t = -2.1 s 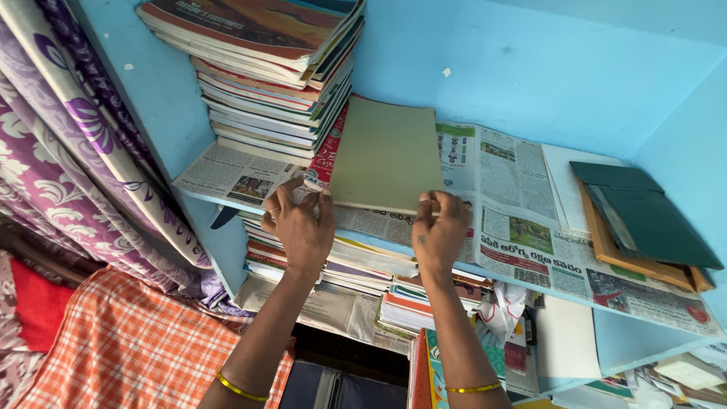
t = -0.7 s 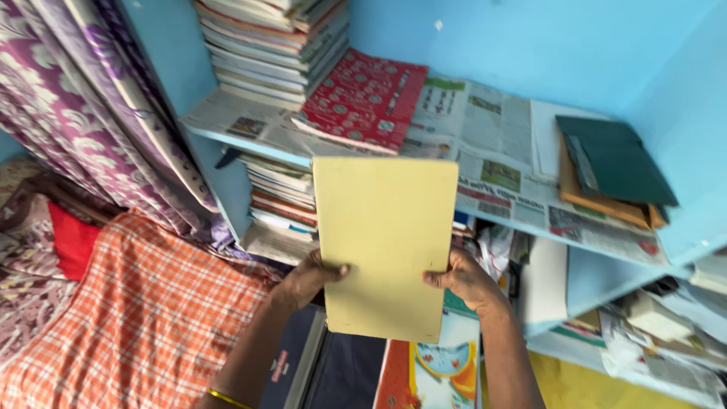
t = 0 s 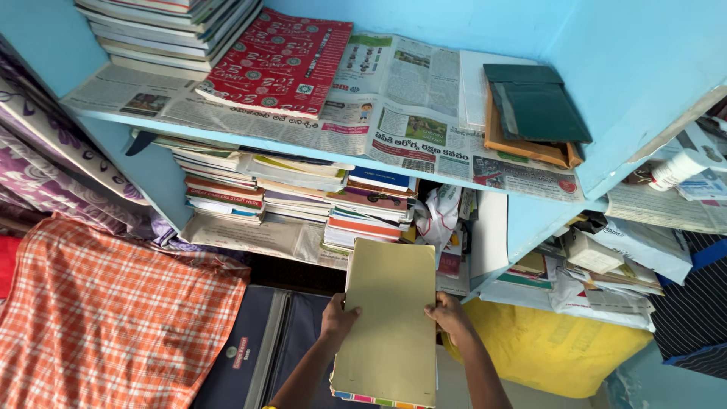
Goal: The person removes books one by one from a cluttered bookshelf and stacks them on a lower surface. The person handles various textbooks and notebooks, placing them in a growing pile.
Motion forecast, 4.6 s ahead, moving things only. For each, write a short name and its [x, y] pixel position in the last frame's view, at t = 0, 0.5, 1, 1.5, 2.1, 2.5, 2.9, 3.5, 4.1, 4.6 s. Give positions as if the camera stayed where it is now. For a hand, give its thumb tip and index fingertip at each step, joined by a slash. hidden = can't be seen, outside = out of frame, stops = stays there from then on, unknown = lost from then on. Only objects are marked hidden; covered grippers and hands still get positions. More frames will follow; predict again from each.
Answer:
plain olive-beige notebook: [389, 318] [388, 318] [374, 303] [374, 303] [374, 303] [374, 303] [374, 303] [374, 303] [374, 303] hidden
red B2B Copier-covered book: [282, 64] [282, 64] [282, 64] [282, 64] [282, 64] [281, 67] [277, 63] [298, 120] [358, 286] [383, 318]
left hand: [361, 308]/[350, 298] [351, 311]/[346, 295] [359, 298]/[352, 265] [307, 249]/[300, 211] [180, 124]/[163, 95] [197, 74]/[193, 87] [221, 79]/[228, 81] [206, 197]/[221, 180] [301, 341]/[304, 327] [347, 334]/[346, 321]
right hand: [424, 304]/[423, 302] [423, 305]/[429, 298] [398, 293]/[401, 261] [331, 234]/[319, 214] [292, 107]/[305, 99] [294, 105]/[309, 109] [310, 90]/[323, 95] [325, 140]/[334, 116] [391, 316]/[391, 278] [422, 305]/[420, 287]

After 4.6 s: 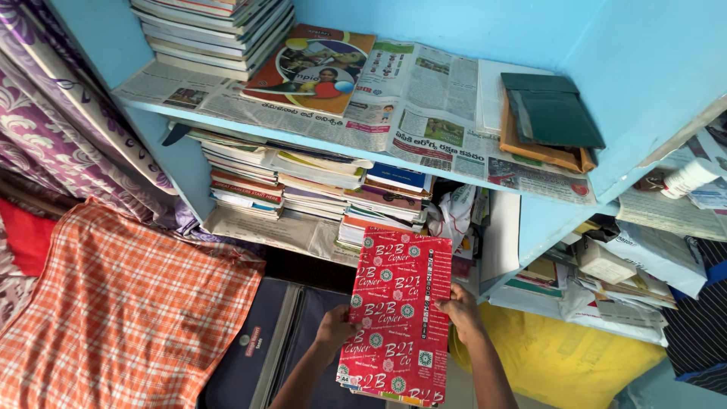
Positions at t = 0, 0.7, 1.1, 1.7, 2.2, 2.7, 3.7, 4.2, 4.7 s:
orange notebook with athlete photos: [315, 68] [315, 68] [315, 68] [315, 68] [315, 68] [315, 68] [309, 106] [315, 165] [365, 283]
left hand: [362, 324]/[362, 312] [363, 320]/[352, 307] [357, 319]/[353, 303] [363, 305]/[358, 268] [333, 257]/[323, 218] [271, 164]/[272, 119] [216, 143]/[239, 143] [265, 229]/[273, 196] [319, 310]/[326, 294]
right hand: [437, 301]/[435, 284] [434, 299]/[435, 287] [439, 303]/[441, 293] [408, 291]/[425, 257] [359, 247]/[365, 219] [329, 126]/[327, 107] [351, 157]/[342, 149] [377, 174]/[375, 176] [401, 275]/[399, 261]

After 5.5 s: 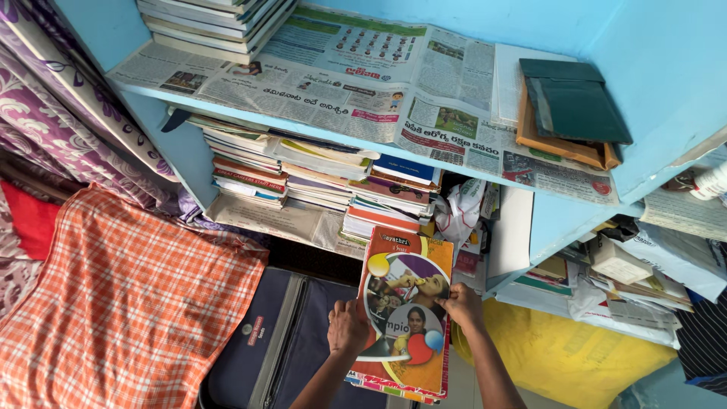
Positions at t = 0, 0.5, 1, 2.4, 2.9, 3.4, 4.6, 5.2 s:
orange notebook with athlete photos: [403, 307] [404, 308] [390, 289] stops
orange Classmate landscape notebook: outside outside outside outside outside outside [215, 71] [227, 215]
left hand: [368, 320]/[356, 299] [373, 323]/[355, 287] [370, 307]/[350, 270] [198, 114]/[189, 89] [196, 108]/[190, 90] [186, 100]/[196, 100] [185, 124]/[191, 107] [234, 238]/[241, 235]
right hand: [435, 297]/[446, 290] [432, 296]/[450, 271] [407, 292]/[420, 261] [169, 12]/outside outside outside [304, 121]/[312, 100] [319, 261]/[326, 240]

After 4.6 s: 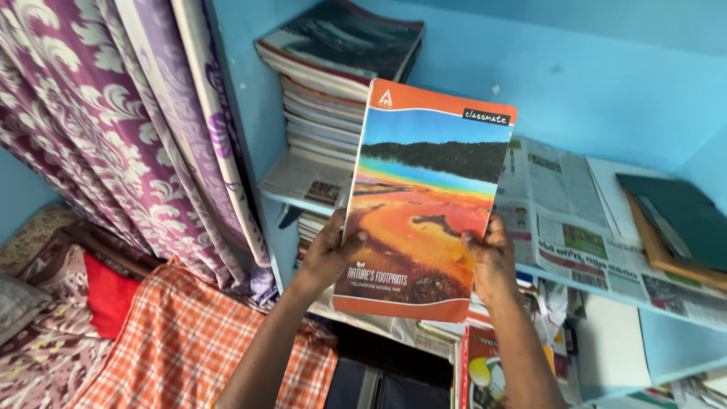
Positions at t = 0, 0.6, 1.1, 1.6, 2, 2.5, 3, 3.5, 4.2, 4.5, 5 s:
orange Classmate landscape notebook: [424, 202] [401, 327] [382, 383] [381, 391] [381, 383] [360, 381] stops
Srinidhi notebook with silver car cover: [344, 42] [344, 42] [344, 42] [344, 42] [344, 42] [344, 42] [344, 42] [344, 42] [364, 50] [388, 101] [415, 181]
left hand: [363, 236]/[365, 218] [352, 332]/[355, 328] [339, 386]/[339, 371] [357, 404]/[353, 384] [355, 407]/[351, 377] [377, 362]/[376, 326] [371, 289]/[374, 241] [359, 197]/[348, 137] [295, 129]/[325, 126] [322, 125]/[334, 113] [339, 237]/[344, 191]
right hand: [462, 234]/[469, 215] [431, 360]/[436, 336] [415, 399]/[423, 384] outside/[424, 399] [410, 406]/[427, 393] [386, 355]/[392, 328] [384, 267]/[382, 240] [364, 91]/[376, 67] [432, 93]/[426, 98] [487, 168]/[477, 163] [485, 216]/[479, 188]

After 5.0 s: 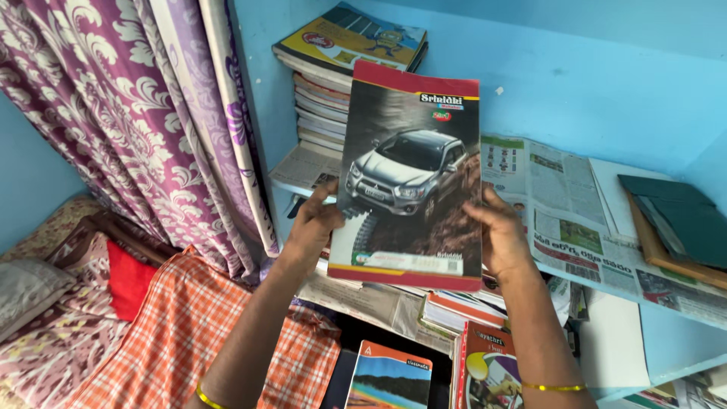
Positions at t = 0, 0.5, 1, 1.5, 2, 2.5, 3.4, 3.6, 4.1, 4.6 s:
Srinidhi notebook with silver car cover: [409, 176] [386, 252] [358, 341] [372, 384] [380, 403] [385, 393] outside stops
left hand: [339, 224]/[344, 185] [331, 270]/[331, 244] [320, 337]/[324, 309] [332, 389]/[335, 365] outside/[343, 392] outside/[345, 396] [359, 393]/[358, 363] [353, 384]/[353, 347] [337, 334]/[332, 296] [369, 278]/[366, 234]
right hand: [470, 207]/[467, 183] [446, 274]/[445, 240] [430, 348]/[445, 313] [424, 392]/[445, 371] outside/[422, 404] outside/[419, 405] [384, 408]/[396, 371] [378, 393]/[390, 357] [358, 337]/[366, 299] [385, 276]/[390, 237]

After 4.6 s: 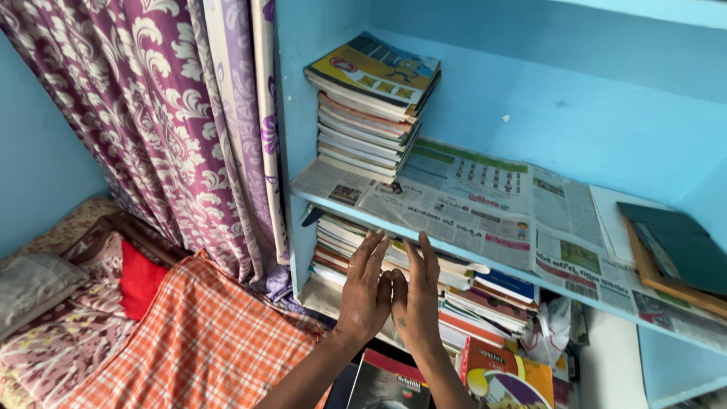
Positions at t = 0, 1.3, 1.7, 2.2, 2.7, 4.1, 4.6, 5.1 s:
yellow and blue cement brochure: [375, 70] [385, 76] [424, 132] [455, 167] [440, 239] [442, 297] [416, 247] [416, 247]
left hand: [385, 277]/[385, 236] [365, 195]/[362, 164] [353, 147]/[375, 150] [387, 155]/[393, 161] [385, 267]/[384, 254] [391, 309]/[395, 302] [397, 268]/[384, 252] [390, 245]/[390, 227]
right hand: [399, 278]/[406, 241] [438, 101]/[433, 95] [486, 195]/[487, 191] [487, 219]/[511, 196] [493, 282]/[516, 267] [480, 355]/[479, 342] [469, 272]/[473, 261] [437, 251]/[430, 241]

